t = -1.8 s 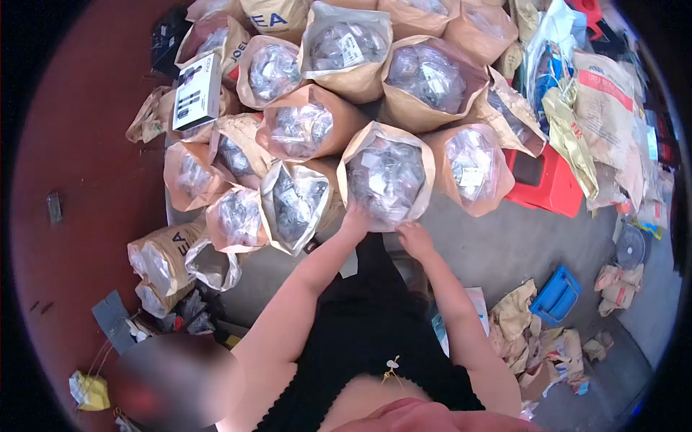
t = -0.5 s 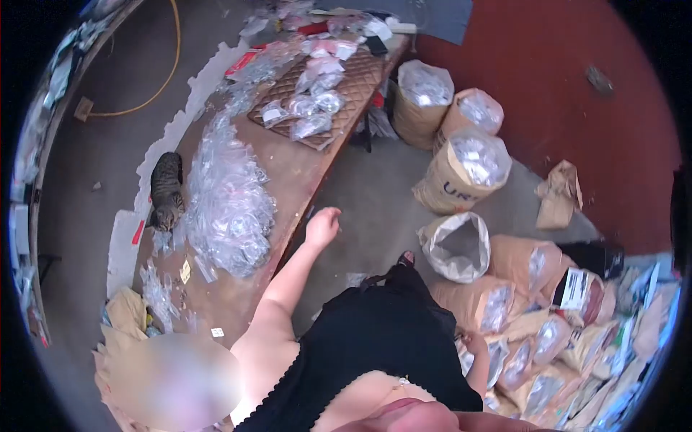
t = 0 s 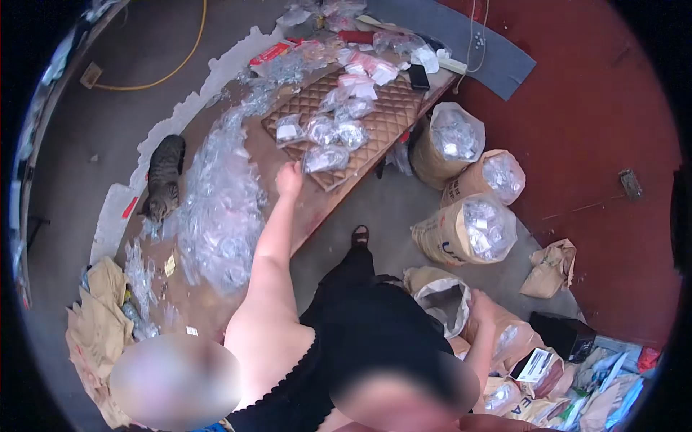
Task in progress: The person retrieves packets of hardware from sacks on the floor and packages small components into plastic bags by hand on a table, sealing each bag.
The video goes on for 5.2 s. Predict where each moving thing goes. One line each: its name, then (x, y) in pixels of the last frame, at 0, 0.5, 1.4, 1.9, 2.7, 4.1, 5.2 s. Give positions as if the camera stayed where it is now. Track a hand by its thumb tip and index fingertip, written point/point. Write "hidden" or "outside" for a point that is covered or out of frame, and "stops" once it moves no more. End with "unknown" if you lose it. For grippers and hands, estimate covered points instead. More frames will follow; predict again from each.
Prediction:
bunch of clear hardware packets: (337, 130) (337, 130) (328, 123) (335, 147) (443, 261) hidden hidden
clear hardware packets with white labels: (325, 159) (325, 159) (308, 142) (309, 148) (337, 138) (429, 386) hidden
left hand: (298, 163)/(294, 166) (292, 142)/(289, 140) (299, 117)/(299, 116) (313, 127)/(311, 123) (334, 124)/(329, 126) (441, 396)/(441, 391) (391, 293)/(399, 287)
right hand: (469, 301)/(472, 291) (397, 137)/(402, 128) (343, 92)/(338, 87) (351, 124)/(345, 112) (437, 248)/(437, 264) outside/(440, 431) outside

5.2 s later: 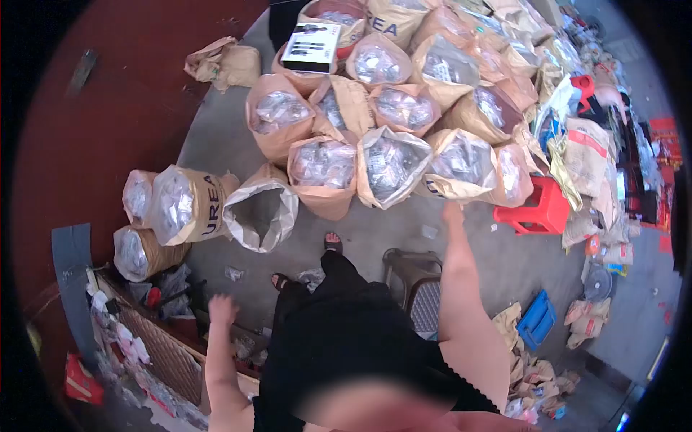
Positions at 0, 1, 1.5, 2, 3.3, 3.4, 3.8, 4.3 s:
single clear hardware packet: (234, 274) (234, 274) (234, 274) (240, 274) (497, 174) (493, 176) (445, 164) (444, 180)
left hand: (237, 309)/(231, 301) (191, 348)/(177, 347) (211, 362)/(194, 367) (198, 349)/(184, 347) (386, 227)/(384, 227) (414, 208)/(411, 209) (430, 177)/(427, 182) (434, 172)/(434, 178)
right hand: (440, 208)/(445, 201) (229, 276)/(232, 271) (248, 274)/(253, 271) (246, 278)/(249, 277) (495, 170)/(492, 173) (488, 176)/(490, 174) (452, 167)/(450, 158) (451, 188)/(444, 183)

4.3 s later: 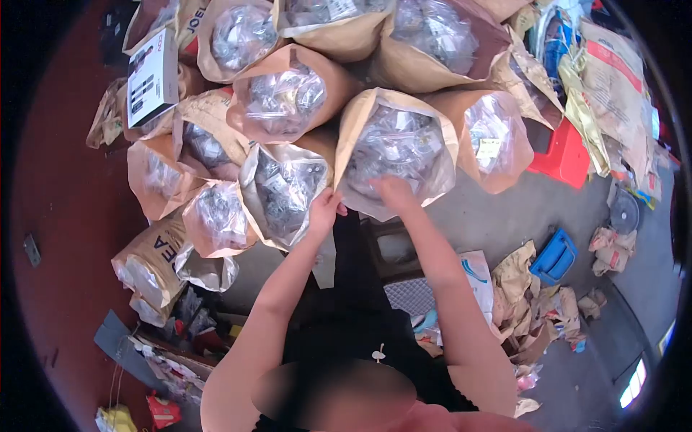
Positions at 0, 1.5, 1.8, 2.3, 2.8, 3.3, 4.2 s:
yellow paper label: (488, 149) (489, 137) (490, 123) (470, 117) (387, 129) (407, 153) (389, 142)
left hand: (339, 195)/(342, 203) (310, 215)/(309, 209) (288, 260)/(287, 257) (284, 277)/(284, 274) (286, 278)/(286, 274) (282, 284)/(282, 281) (285, 285)/(285, 280)
right hand: (381, 198)/(371, 189) (479, 144)/(478, 149) (491, 137)/(485, 142) (474, 127)/(478, 122) (393, 127)/(394, 118) (411, 145)/(411, 141) (393, 150)/(402, 135)

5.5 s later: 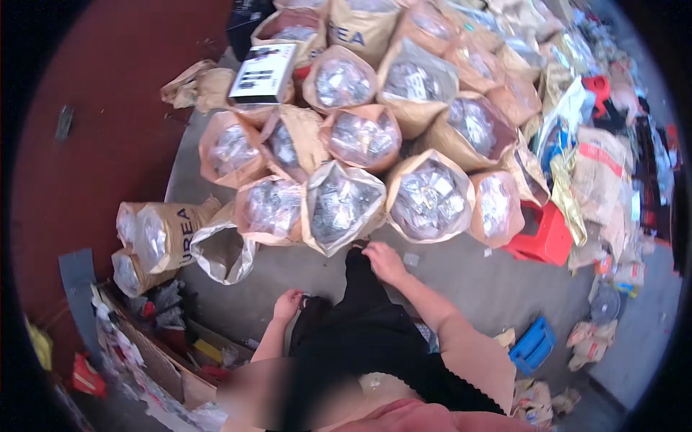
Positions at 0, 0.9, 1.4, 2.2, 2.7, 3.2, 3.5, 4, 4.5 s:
right hand: (373, 258)/(367, 252) (272, 268)/(270, 262) (256, 233)/(257, 228) (184, 264)/(186, 261) (159, 291)/(161, 290) unknown

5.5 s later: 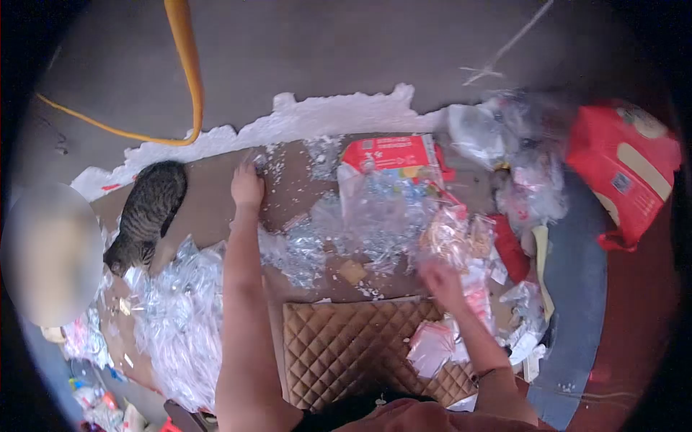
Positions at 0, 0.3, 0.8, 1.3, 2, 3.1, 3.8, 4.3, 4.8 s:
red and blue printed tote bag: (394, 159) (394, 159) (394, 159) (394, 159) (396, 160) (372, 107) (381, 121) stops
small bag of screws: (257, 162) (260, 181) (319, 307) (349, 336) (348, 337) (343, 338) (351, 345) (352, 336) (354, 350)
small bag of wooden dowels: hidden hidden hidden hidden hidden hidden (433, 199) (427, 189) (438, 351)
small clear screw packets: (323, 157) (323, 157) (291, 205) (299, 212) hidden hidden hidden hidden hidden
left hand: (257, 178)/(251, 163) (254, 184)/(254, 185) (320, 309)/(320, 301) (336, 321)/(334, 315) stops
right hand: (424, 273)/(422, 268) (347, 159)/(348, 138) (302, 211)/(300, 196) (363, 233)/(370, 215) (347, 174)/(331, 167) (410, 95)/(404, 71) (456, 274)/(454, 263) (431, 196)/(435, 185) (450, 348)/(449, 342)

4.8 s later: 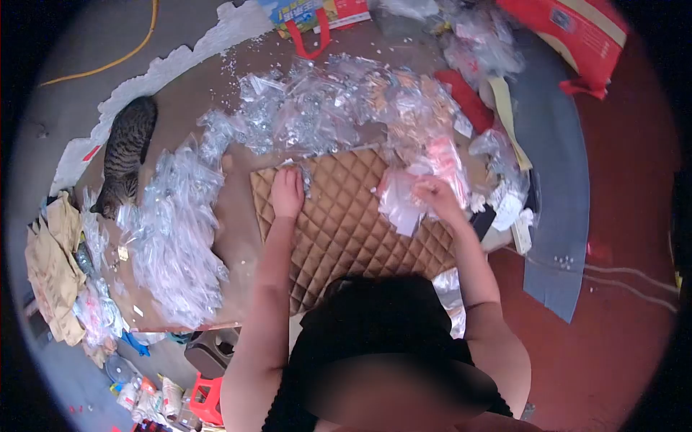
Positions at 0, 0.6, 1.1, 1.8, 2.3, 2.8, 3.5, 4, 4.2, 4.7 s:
small bag of screws: (305, 180) (315, 262) (345, 267) (336, 265) (347, 279) hidden hidden hidden hidden hidden
small bag of wooden dowels: (402, 189) (414, 257) (397, 256) (384, 255) (388, 263) (344, 275) (417, 272) (423, 277) (430, 279) hidden
zip bag with white label: (407, 222) (407, 222) (407, 222) (328, 226) (344, 233) (355, 249) (409, 244) (411, 241) (418, 241) hidden
clear bag of metal parts: hidden hidden hidden hidden hidden hidden (211, 291) (329, 283) (330, 273) (339, 301)
left hand: (299, 175)/(297, 173) (307, 256)/(311, 251) (339, 261)/(344, 257) (328, 262)/(333, 253) (336, 268)/(346, 263) (329, 273)/(330, 266) (190, 279)/(189, 274) (310, 282)/(309, 278) (312, 273)/(312, 267) (340, 316)/(347, 312)
right hand: (416, 189)/(414, 183) (418, 259)/(420, 239) (394, 258)/(406, 242) (386, 251)/(381, 242) (386, 258)/(383, 251) (345, 286)/(342, 271) (410, 275)/(412, 263) (417, 278)/(418, 267) (421, 278)/(423, 266) (351, 298)/(350, 290)

